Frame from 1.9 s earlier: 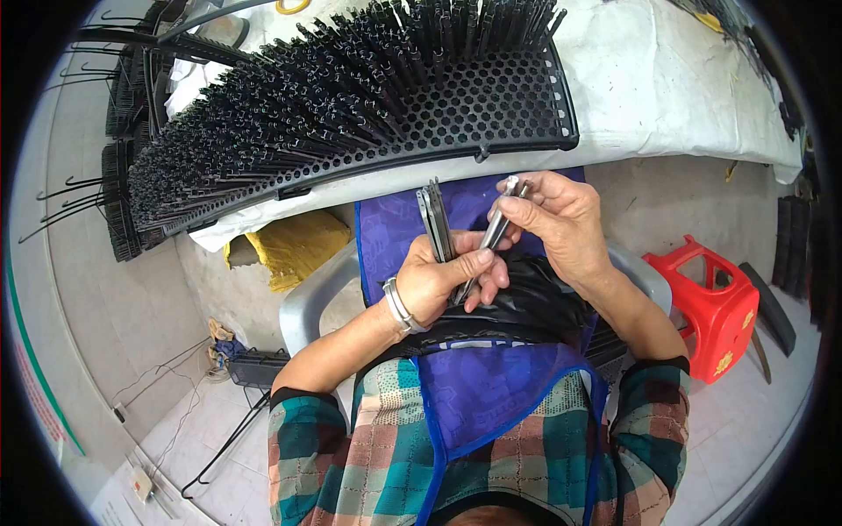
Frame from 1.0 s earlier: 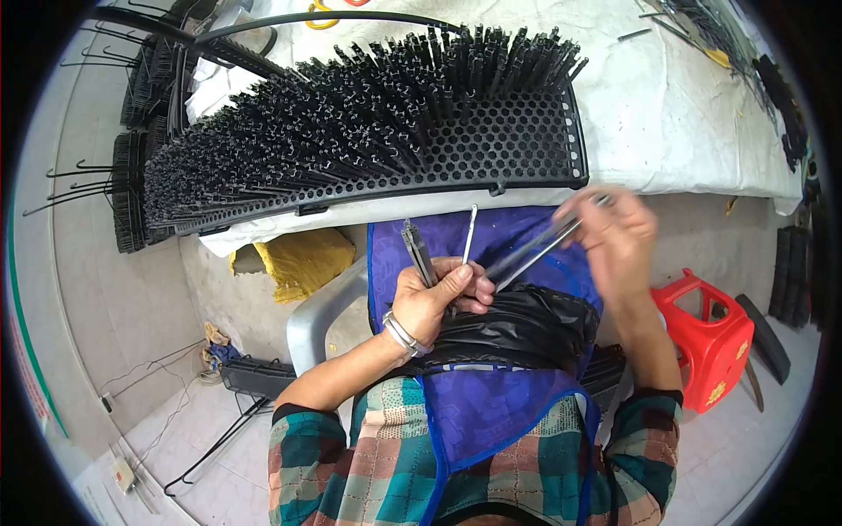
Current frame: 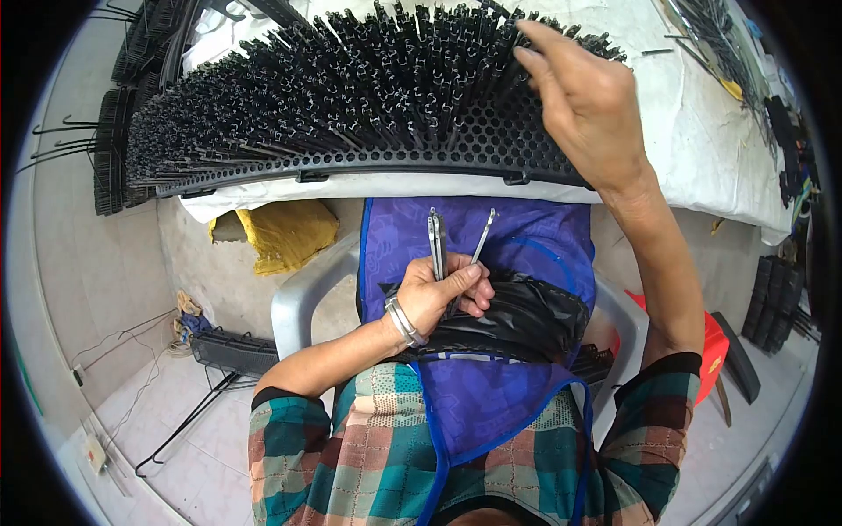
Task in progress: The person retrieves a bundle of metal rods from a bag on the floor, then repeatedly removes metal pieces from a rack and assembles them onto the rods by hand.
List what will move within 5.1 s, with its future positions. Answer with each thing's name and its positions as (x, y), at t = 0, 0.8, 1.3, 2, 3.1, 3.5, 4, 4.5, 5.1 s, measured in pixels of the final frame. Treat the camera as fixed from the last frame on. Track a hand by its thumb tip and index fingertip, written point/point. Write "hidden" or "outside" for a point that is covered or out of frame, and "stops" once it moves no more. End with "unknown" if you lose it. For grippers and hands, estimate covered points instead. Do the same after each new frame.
small bundle of metal rods: (438, 252) (456, 284) (444, 272) hidden hidden (435, 257) (433, 259) (445, 264) (443, 258)
few thin metal rods: hidden hidden (490, 267) (606, 98) (527, 62) (526, 63) hidden hidden hidden
few thin metal rods: hidden hidden hidden hidden hidden (470, 255) (470, 256) (481, 273) (486, 266)
left hand: (474, 267)/(483, 276) (490, 298)/(506, 311) (488, 290)/(501, 287) unknown
right hand: (527, 57)/(521, 18) (490, 261)/(481, 254) (502, 247)/(502, 244) (636, 90)/(636, 84) (532, 54)/(535, 36) (534, 57)/(540, 41) (527, 76)/(541, 78) (490, 249)/(489, 243) (509, 245)/(505, 242)

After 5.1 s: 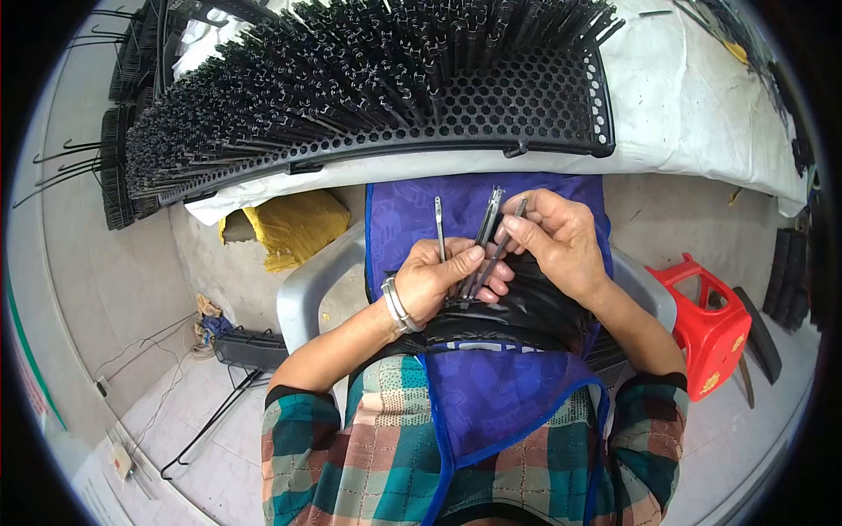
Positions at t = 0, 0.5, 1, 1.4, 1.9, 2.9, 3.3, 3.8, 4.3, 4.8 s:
small bundle of metal rods: (441, 239) (439, 241) (451, 227) (464, 247) (461, 241) (445, 248) (446, 248) (447, 252) (448, 255) (454, 265)
few thin metal rods: (487, 245) (499, 256) (494, 223) (512, 250) (579, 205) (623, 52) (597, 26) (579, 15) hidden hidden
left hand: (479, 248)/(501, 255) (479, 248)/(494, 251) (488, 222)/(509, 226) (506, 265)/(519, 270) (496, 252)/(517, 252) (476, 252)/(495, 253) (475, 252)/(494, 253) unknown
right hand: (510, 220)/(505, 218) (527, 221)/(524, 216) (509, 302)/(502, 275) (532, 236)/(521, 220) (616, 167)/(607, 158) (651, 54)/(647, 40) (603, 34)/(607, 22) (598, 9)/(604, 5) (572, 97)/(575, 84) (502, 308)/(493, 280)

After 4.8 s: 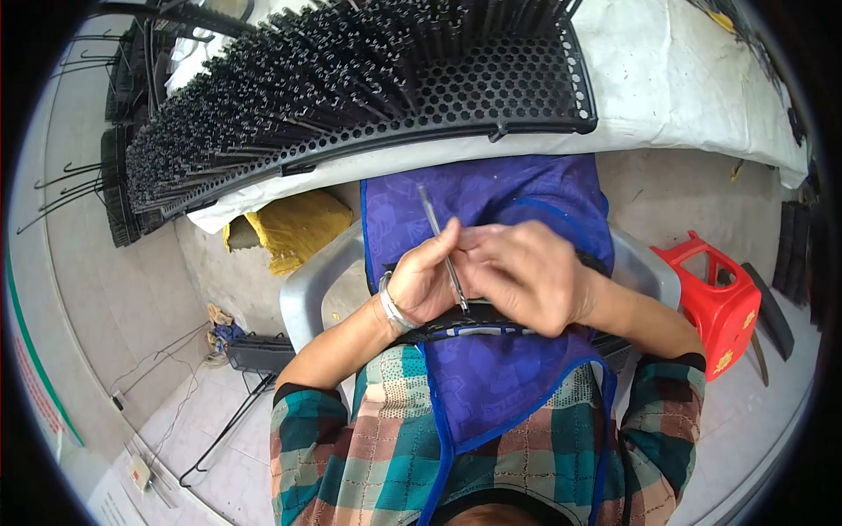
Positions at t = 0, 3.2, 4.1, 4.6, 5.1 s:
yellow woven sack: (292, 229) (292, 229) (254, 227) (263, 228) (291, 222)
left hand: (448, 213)/(506, 231) outside (326, 206)/(328, 204) (315, 232)/(314, 228) (345, 224)/(327, 221)
right hand: (492, 289)/(478, 261) (589, 191)/(591, 168) (545, 170)/(555, 163) (563, 174)/(578, 154) (566, 180)/(583, 160)

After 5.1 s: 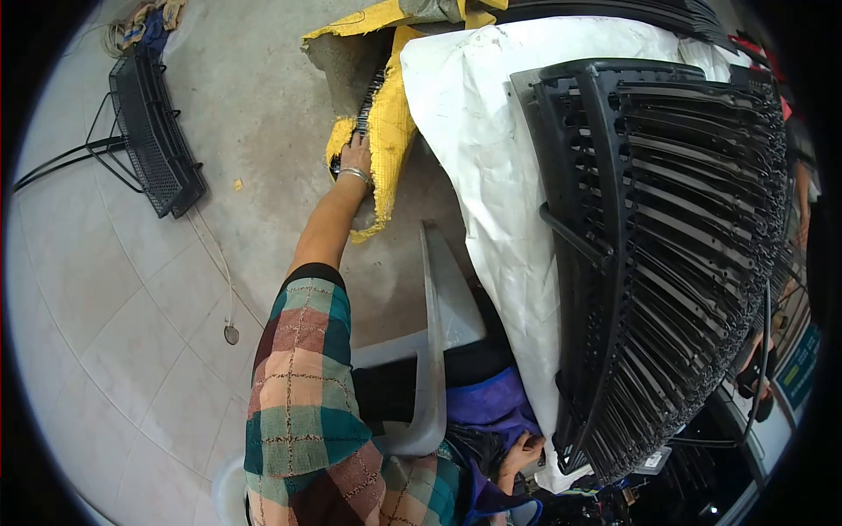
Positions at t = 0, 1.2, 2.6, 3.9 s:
yellow woven sack: (372, 112) (362, 108) (405, 229) (405, 229)
left hand: (375, 165)/(370, 136) (364, 171)/(363, 160) (334, 184)/(337, 174) (463, 516)/(478, 510)
right hand: (523, 433)/(535, 432) (523, 436)/(537, 430) (527, 436)/(531, 435) outside/(540, 518)

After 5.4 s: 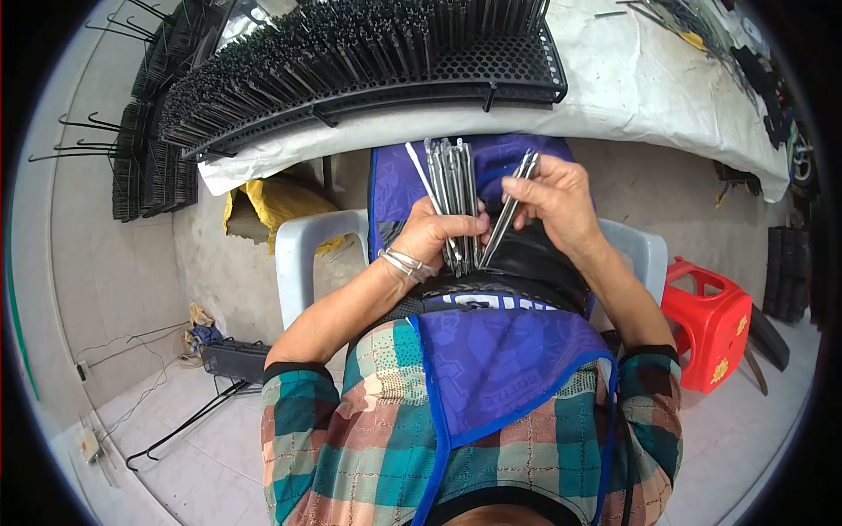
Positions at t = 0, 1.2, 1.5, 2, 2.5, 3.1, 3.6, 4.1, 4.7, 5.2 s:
thick bundle of metal rods: (453, 204) (415, 207) (405, 196) (409, 205) (426, 216) (424, 210) stops
few thin metal rods: (509, 206) (521, 115) (482, 160) (479, 173) (482, 184) (484, 186) (493, 191) (506, 192) (500, 190) (542, 43)
left hand: (485, 224)/(481, 210) (445, 217)/(443, 198) (440, 204)/(439, 190) (446, 213)/(439, 202) (457, 239)/(457, 224) (460, 239)/(451, 219) stops
right hand: (510, 178)/(511, 177) (537, 82)/(539, 85) (491, 124)/(494, 124) (488, 147)/(492, 141) (494, 157)/(486, 153) (502, 159)/(490, 155) (510, 168)/(505, 164) (525, 161)/(521, 158) (522, 154)/(515, 152) (577, 32)/(574, 28)

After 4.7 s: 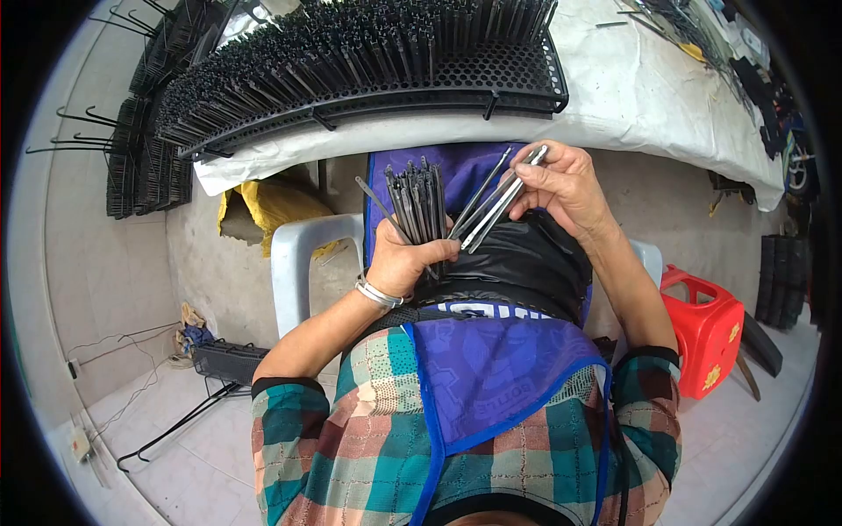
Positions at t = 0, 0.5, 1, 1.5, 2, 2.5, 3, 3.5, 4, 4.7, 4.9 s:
thick bundle of metal rods: (422, 218) (418, 219) (419, 220) (418, 219) (418, 221) (418, 221) (428, 231) stops
few thin metal rods: (501, 200) (546, 53) (546, 22) (528, 20) (506, 7) (512, 9) hidden hidden hidden hidden hidden
single metal rod: (480, 192) (475, 192) (476, 193) (475, 194) (475, 194) (477, 194) (495, 208) (522, 24) (474, 16) hidden hidden
left hand: (456, 245)/(447, 226) (455, 245)/(446, 225) (454, 248)/(445, 224) (456, 247)/(446, 225) (454, 247)/(445, 227) (453, 246)/(445, 224) (461, 259)/(455, 239) (462, 252)/(459, 231) (460, 251)/(459, 232) (461, 260)/(473, 233) (461, 254)/(465, 233)
right hand: (524, 165)/(517, 162) (581, 43)/(579, 39) (565, 17)/(562, 7) (538, 19)/(530, 10) outside outside (532, 164)/(522, 159) (553, 3)/outside (482, 2)/(491, 3) (470, 213)/(468, 202) (476, 210)/(474, 204)

